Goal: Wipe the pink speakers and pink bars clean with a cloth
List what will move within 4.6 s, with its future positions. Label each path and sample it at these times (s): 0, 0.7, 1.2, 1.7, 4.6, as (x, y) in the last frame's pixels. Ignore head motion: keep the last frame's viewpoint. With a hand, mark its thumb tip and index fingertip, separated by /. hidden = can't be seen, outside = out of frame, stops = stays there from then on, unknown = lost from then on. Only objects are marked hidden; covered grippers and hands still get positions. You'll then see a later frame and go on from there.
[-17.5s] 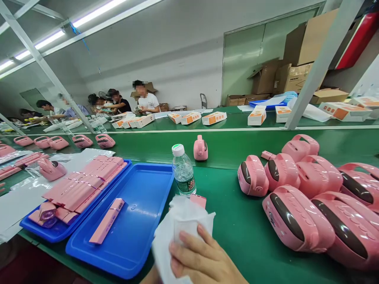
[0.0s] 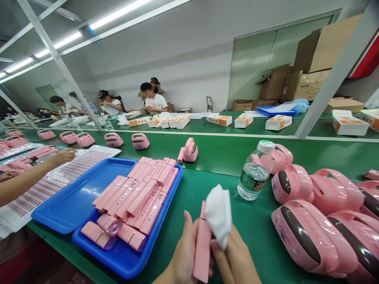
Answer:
white cloth: (219, 213) (211, 215) (215, 222) (218, 228) (228, 234)
pink bar: (203, 243) (203, 242) (193, 185) (197, 189) (197, 189)
left hand: (191, 209)/(218, 222) (198, 216)/(211, 225) (196, 192)/(193, 181) (175, 171)/(170, 167) (205, 192)/(215, 203)

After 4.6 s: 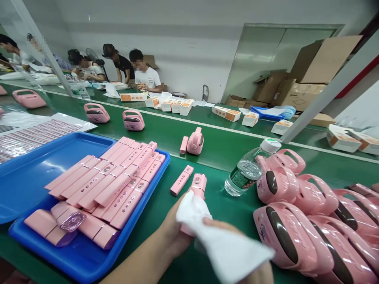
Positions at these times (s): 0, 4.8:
pink bar: (195, 199) (190, 188)
left hand: (194, 187)/(205, 200) (202, 192)/(229, 211)

